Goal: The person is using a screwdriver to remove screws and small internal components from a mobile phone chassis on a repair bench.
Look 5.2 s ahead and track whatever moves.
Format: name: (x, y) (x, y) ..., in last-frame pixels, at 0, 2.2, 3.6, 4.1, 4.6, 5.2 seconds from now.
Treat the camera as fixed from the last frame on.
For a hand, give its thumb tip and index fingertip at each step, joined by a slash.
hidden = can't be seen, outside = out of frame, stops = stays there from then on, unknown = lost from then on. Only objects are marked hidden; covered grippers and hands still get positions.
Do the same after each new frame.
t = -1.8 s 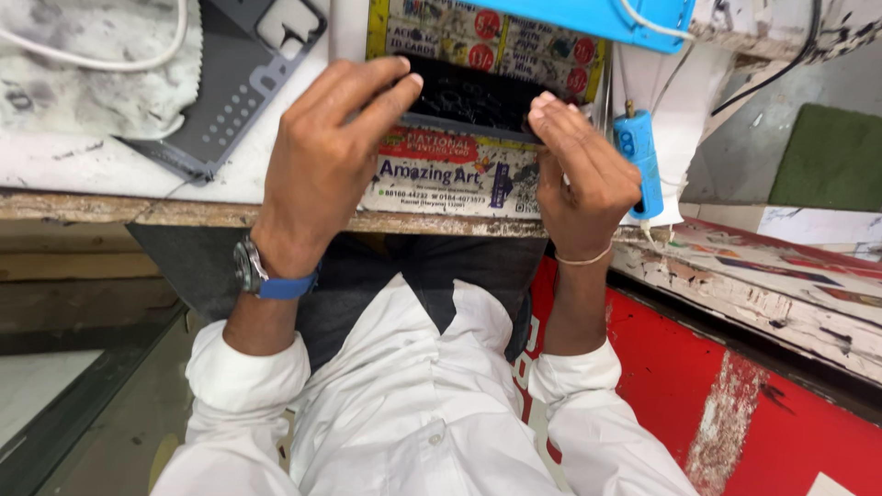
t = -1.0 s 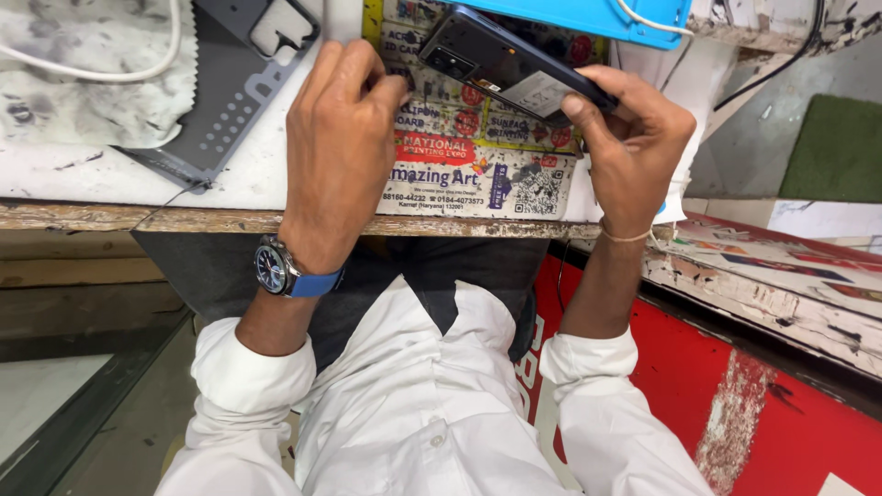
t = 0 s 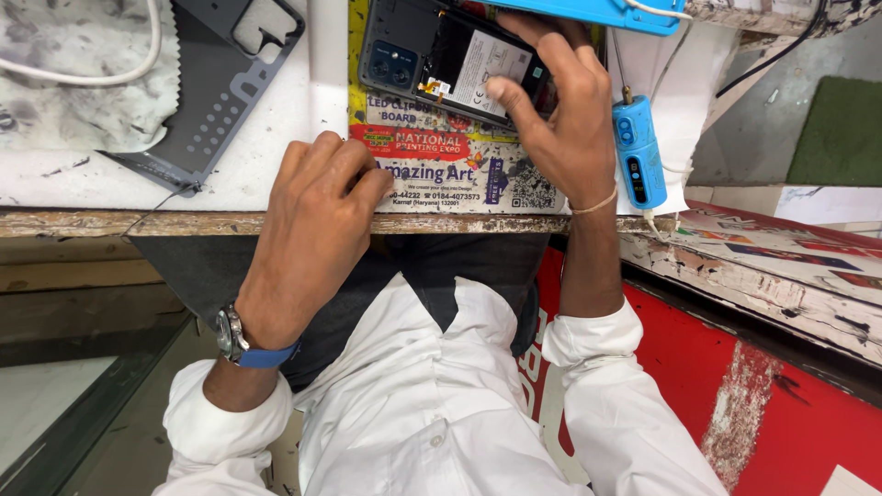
left hand: (375, 199)/(381, 184) (582, 8)/(589, 4) (378, 147)/(377, 144) (373, 152)/(376, 138) (369, 150)/(368, 136) (373, 149)/(352, 166)
right hand: (478, 91)/(509, 31) (660, 38)/(658, 47) (528, 154)/(536, 152) (588, 116)/(592, 120) outside (521, 109)/(541, 68)

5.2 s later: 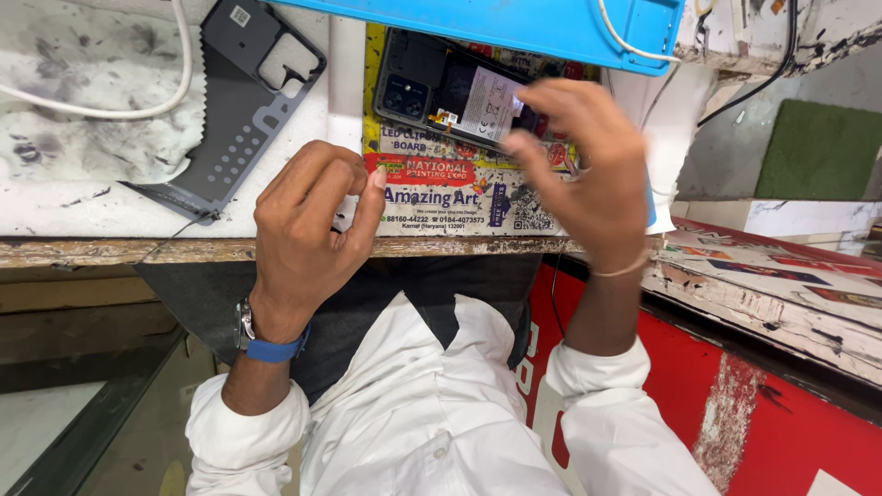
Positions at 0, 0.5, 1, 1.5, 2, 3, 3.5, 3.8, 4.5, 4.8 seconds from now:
dark smartphone with back cover removed: (456, 94) (466, 111) (470, 114) (468, 115) (471, 116) (477, 115) (485, 132) (486, 131) (467, 146) (477, 161)
left hand: (376, 172)/(357, 189) (376, 173)/(364, 156) (384, 178)/(375, 138) (389, 142)/(371, 102) (411, 83)/(389, 75) (436, 67)/(424, 73) unknown
right hand: (517, 131)/(536, 93) (485, 180)/(523, 86) (481, 184)/(518, 94) (478, 184)/(519, 96) (480, 182)/(519, 95) (488, 178)/(523, 93) (481, 179)/(517, 88) (487, 179)/(517, 88) (509, 183)/(540, 118) (536, 173)/(550, 154)

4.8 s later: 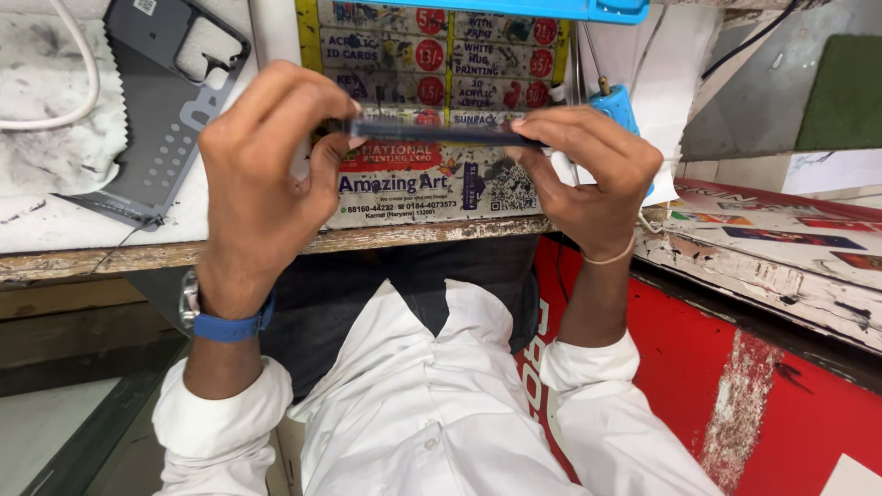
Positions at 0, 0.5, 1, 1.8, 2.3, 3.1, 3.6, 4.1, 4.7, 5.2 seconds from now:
dark smartphone with back cover removed: (441, 132) (420, 114) (421, 111) (409, 111) (403, 124) stops
black and white precision screwdriver: hidden hidden (557, 91) (557, 91) (557, 91) (618, 114) (568, 108) (560, 114) (548, 128) (550, 137)
left hand: (336, 132)/(341, 106) (339, 130)/(325, 145) (337, 129)/(326, 150) (359, 141)/(322, 65) (384, 178)/(340, 76) (378, 186)/(362, 84) (375, 182)/(378, 97) (381, 185)/(377, 104) (378, 191)/(375, 107) (406, 172)/(403, 145)
right hand: (509, 141)/(519, 118) (492, 127)/(489, 132) (498, 130)/(495, 136) (502, 114)/(512, 62) (560, 150)/(576, 121) (596, 132)/(666, 100) (546, 122)/(633, 99) (534, 128)/(614, 114) (525, 143)/(588, 133) (534, 137)/(593, 130)

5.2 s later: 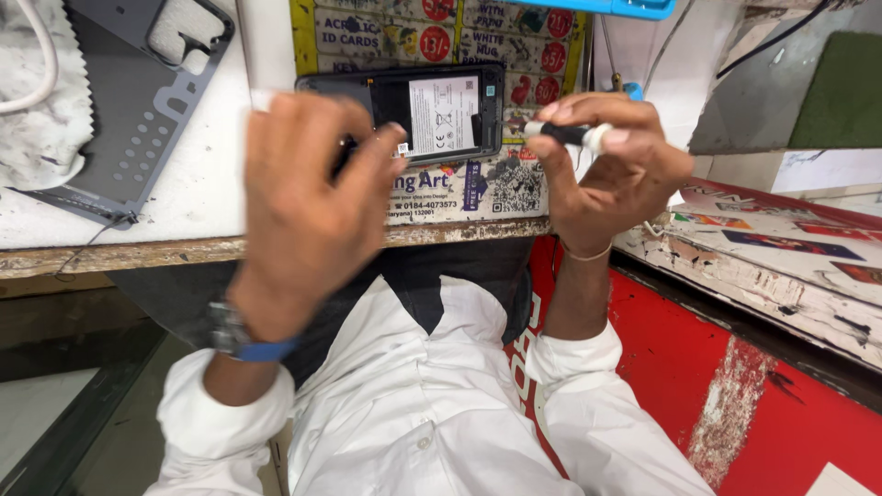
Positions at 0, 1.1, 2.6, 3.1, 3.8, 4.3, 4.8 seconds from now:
dark smartphone with back cover removed: (400, 117) (400, 117) (400, 117) (407, 113) (405, 115) (431, 116) (431, 116)
black and white precision screwdriver: (562, 134) (577, 106) (569, 103) (573, 115) (557, 115) (551, 113) (471, 65)
left hand: (402, 165)/(400, 136) (509, 176)/(511, 165) (515, 25)/(522, 5) (380, 182)/(365, 87) (382, 179)/(375, 94) (382, 189)/(381, 65) (351, 182)/(325, 63)
right hand: (543, 130)/(609, 126) (557, 116)/(638, 98) (538, 119)/(618, 96) (539, 134)/(620, 113) (526, 133)/(609, 115) (516, 122)/(619, 113) (441, 82)/(521, 67)

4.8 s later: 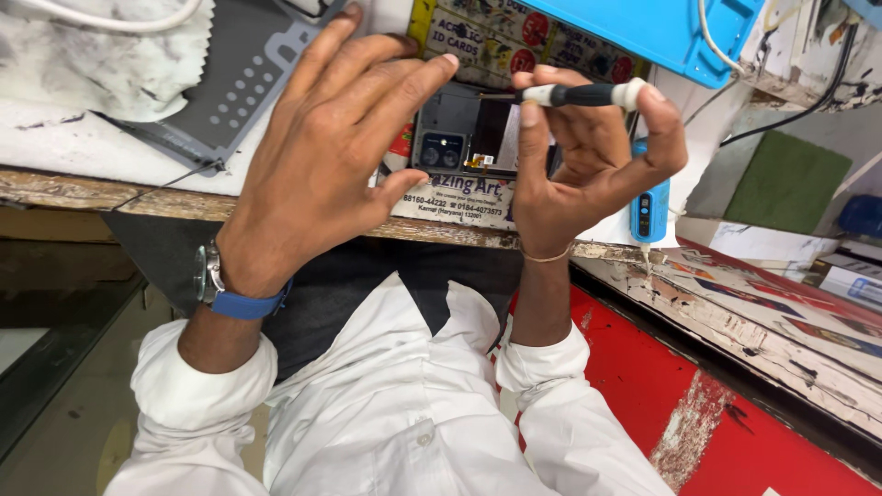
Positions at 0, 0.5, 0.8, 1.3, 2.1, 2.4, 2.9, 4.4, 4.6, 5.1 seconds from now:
dark smartphone with back cover removed: (493, 132) (493, 132) (493, 132) (493, 132) (493, 132) (493, 132) (493, 132) (493, 132) (493, 132) (508, 104)
black and white precision screwdriver: (572, 95) (530, 77) (519, 78) (512, 91) (513, 81) (519, 69) (521, 72) (613, 125) (621, 120) (640, 108)
left hand: (415, 175)/(448, 61) (418, 175)/(445, 54) (418, 174)/(447, 53) (420, 175)/(444, 38) (416, 172)/(420, 14) (414, 175)/(428, 20) (413, 174)/(433, 28) (414, 171)/(453, 57) (415, 172)/(457, 83) (422, 167)/(439, 44)
right hand: (531, 103)/(628, 107) (492, 90)/(590, 78) (478, 91)/(571, 81) (481, 96)/(560, 85) (478, 101)/(562, 79) (489, 102)/(576, 79) (493, 99)/(581, 80) (607, 139)/(620, 111) (562, 137)/(583, 99) (549, 136)/(553, 141)

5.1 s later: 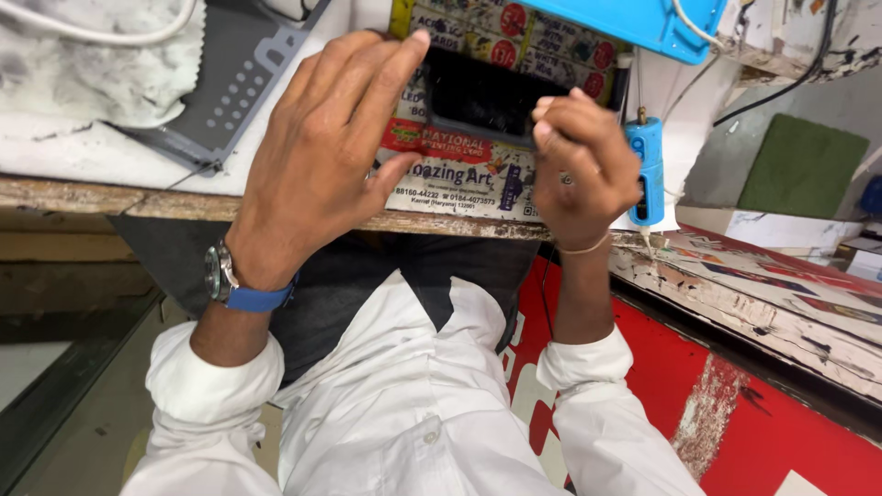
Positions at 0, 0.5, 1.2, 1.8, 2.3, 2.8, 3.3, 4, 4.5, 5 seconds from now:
dark smartphone with back cover removed: (496, 96) (511, 98) (566, 87) (491, 109) (453, 93) (453, 96) (454, 88) (454, 84) (458, 90) (459, 93)
left hand: (414, 161)/(418, 40) (415, 163)/(422, 41) (414, 160)/(422, 52) (467, 127)/(455, 65) (436, 81)/(422, 58) (431, 80)/(413, 56) (433, 82)/(413, 62) (436, 85)/(414, 61) (440, 89)/(422, 70) (433, 101)/(427, 39)
right hand: (536, 123)/(539, 127) (549, 127)/(542, 137) (590, 123)/(616, 133) (539, 134)/(556, 119) (533, 168)/(550, 113) (539, 164)/(559, 120) (538, 159)/(555, 124) (510, 165)/(523, 152) (640, 105)/(643, 110) outside/(821, 10)

